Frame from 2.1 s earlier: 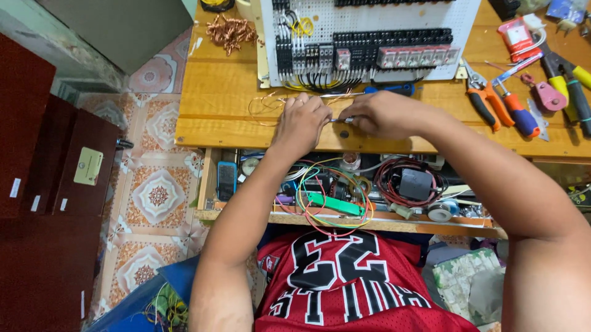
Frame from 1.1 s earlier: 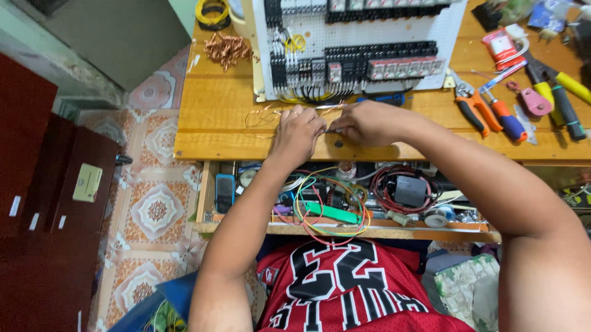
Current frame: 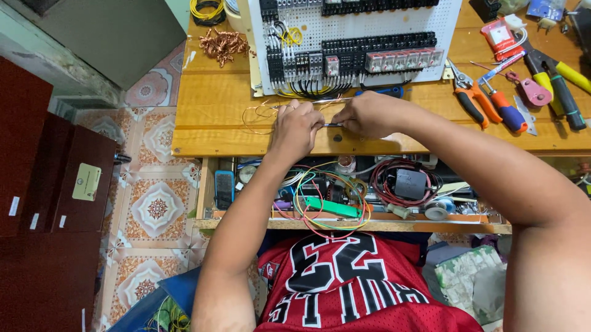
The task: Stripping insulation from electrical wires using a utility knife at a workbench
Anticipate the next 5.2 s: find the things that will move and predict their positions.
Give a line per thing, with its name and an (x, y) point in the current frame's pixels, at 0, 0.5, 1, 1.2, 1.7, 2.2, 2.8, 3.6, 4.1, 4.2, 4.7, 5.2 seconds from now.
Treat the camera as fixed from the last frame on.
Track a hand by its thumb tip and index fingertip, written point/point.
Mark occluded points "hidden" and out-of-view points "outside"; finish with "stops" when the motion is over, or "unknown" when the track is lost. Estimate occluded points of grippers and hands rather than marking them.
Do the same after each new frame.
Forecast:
silver utility knife: (338, 125) (342, 124) (344, 124) (354, 127) (380, 134) (378, 136) (381, 136) (389, 138) (432, 124) (435, 126) stops
blue insulated copper wire: (327, 125) (327, 125) (327, 124) (330, 124) (332, 125) (334, 125) (338, 124) (340, 125) (328, 102) (329, 105) (335, 127) (333, 134)
left hand: (321, 125)/(320, 126) (320, 125)/(320, 127) (320, 124)/(321, 125) (323, 125)/(328, 122) (331, 125)/(331, 124) (332, 124)/(331, 125) (332, 123)/(334, 125) (330, 125)/(335, 127) (329, 114)/(321, 113) (331, 118)/(326, 116) (335, 127)/(332, 130) (335, 130)/(329, 134)
right hand: (345, 125)/(336, 125) (349, 124)/(341, 123) (354, 124)/(344, 122) (353, 126)/(348, 126) (352, 139)/(347, 131) (352, 139)/(346, 128) (355, 139)/(349, 126) (359, 140)/(353, 130) (404, 124)/(401, 109) (391, 123)/(391, 108) (330, 137)/(335, 140) (336, 148)/(346, 153)

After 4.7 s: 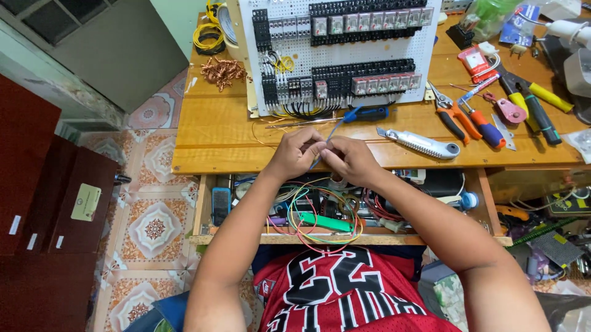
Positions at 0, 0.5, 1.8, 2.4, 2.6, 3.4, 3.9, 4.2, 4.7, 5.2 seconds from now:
blue insulated copper wire: (326, 143) (325, 149) (323, 145) (300, 150) (302, 150) (304, 141) (305, 144) (311, 146) (310, 154) (321, 140)
left hand: (325, 143)/(323, 145) (326, 145)/(321, 149) (325, 137)/(318, 141) (309, 122)/(305, 124) (307, 119)/(303, 123) (301, 115)/(309, 114) (301, 118)/(301, 115) (310, 123)/(306, 120) (306, 126)/(309, 123) (316, 130)/(317, 127)
right hand: (322, 152)/(327, 155) (328, 163)/(337, 167) (321, 157)/(319, 164) (318, 227)/(329, 239) (356, 189)/(359, 207) (306, 150)/(308, 136) (312, 152)/(318, 162) (321, 156)/(327, 169) (317, 166)/(324, 178) (334, 139)/(332, 140)

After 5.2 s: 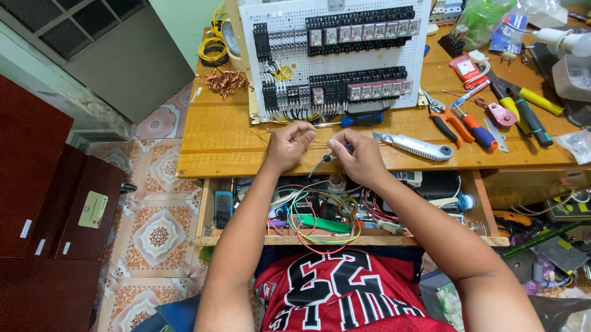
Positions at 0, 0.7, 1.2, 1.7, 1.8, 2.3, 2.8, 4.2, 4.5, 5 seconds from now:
blue insulated copper wire: (319, 144) (324, 148) (319, 150) (325, 145) (322, 145) (257, 155) (316, 134) (332, 144) stops
strip of blue insulation: hidden hidden hidden (332, 163) (327, 162) (170, 103) hidden hidden hidden hidden
left hand: (315, 134)/(315, 131) (322, 141)/(319, 145) (319, 137)/(318, 143) (327, 150)/(326, 143) (323, 142)/(321, 139) (309, 135)/(307, 134) (311, 135)/(310, 133) (326, 146)/(326, 142) (323, 147)/(320, 145) (322, 146)/(320, 145)
right hand: (331, 143)/(330, 143) (329, 148)/(326, 148) (327, 149)/(327, 155) (330, 139)/(330, 140) (329, 134)/(331, 131) (183, 129)/(184, 124) (175, 136)/(170, 127) (341, 141)/(342, 145) (340, 142)/(348, 144) (343, 147)/(348, 148)

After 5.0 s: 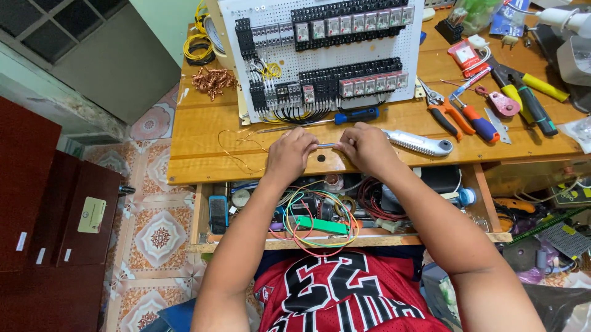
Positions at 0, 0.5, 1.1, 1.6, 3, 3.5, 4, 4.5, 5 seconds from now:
silver utility knife: (416, 143) (416, 143) (416, 143) (400, 139) (337, 146) (325, 147) (325, 146) stops
right hand: (339, 145)/(344, 146) (338, 144)/(344, 145) (346, 147)/(351, 145) (388, 150)/(389, 132) (337, 149)/(330, 143) (330, 149)/(328, 147) stops

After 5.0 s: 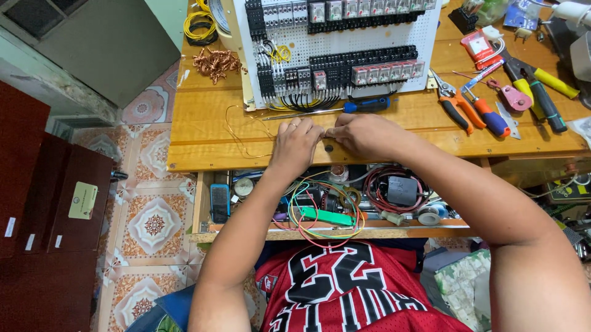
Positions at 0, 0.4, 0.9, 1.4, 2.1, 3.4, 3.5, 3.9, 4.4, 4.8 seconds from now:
silver utility knife: (329, 135) (329, 134) (327, 136) (330, 137) (369, 133) (374, 139) (373, 139) (372, 138) (375, 136) (381, 134)
right hand: (338, 141)/(335, 139) (339, 141)/(336, 140) (338, 139)/(335, 138) (339, 139)/(337, 139) (343, 139)/(338, 139) (341, 146)/(338, 140) (340, 144)/(337, 140) (342, 143)/(339, 140) (346, 142)/(341, 140) (351, 141)/(348, 140)

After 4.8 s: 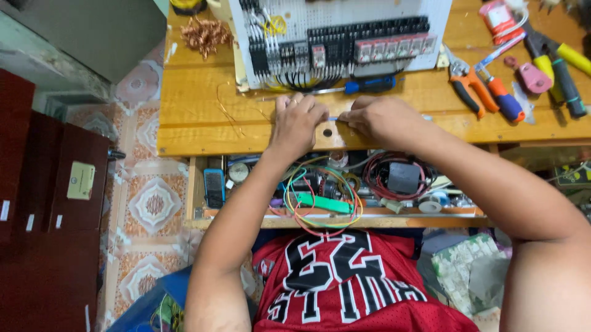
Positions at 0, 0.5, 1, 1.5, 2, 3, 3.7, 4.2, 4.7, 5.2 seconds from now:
silver utility knife: (384, 118) (406, 111) (422, 115) stops
blue insulated copper wire: (331, 119) (327, 109) (330, 123) (328, 135) (320, 138) (315, 132) (298, 126) (304, 120) (312, 128) (305, 124)
left hand: (321, 116)/(323, 119) (320, 112)/(316, 108) (329, 121)/(320, 118) (330, 129)/(310, 120) (326, 134)/(317, 133) (321, 111)/(317, 115) (306, 92)/(299, 100) (309, 94)/(302, 100) (316, 99)/(308, 101) (311, 90)/(302, 97)
right hand: (351, 125)/(349, 123) (380, 114)/(369, 98) (362, 113)/(356, 112) (328, 136)/(322, 124) (320, 148)/(325, 140) (317, 146)/(332, 150) (364, 138)/(368, 143) (346, 121)/(342, 101) (325, 132)/(332, 152) (310, 175)/(309, 173)

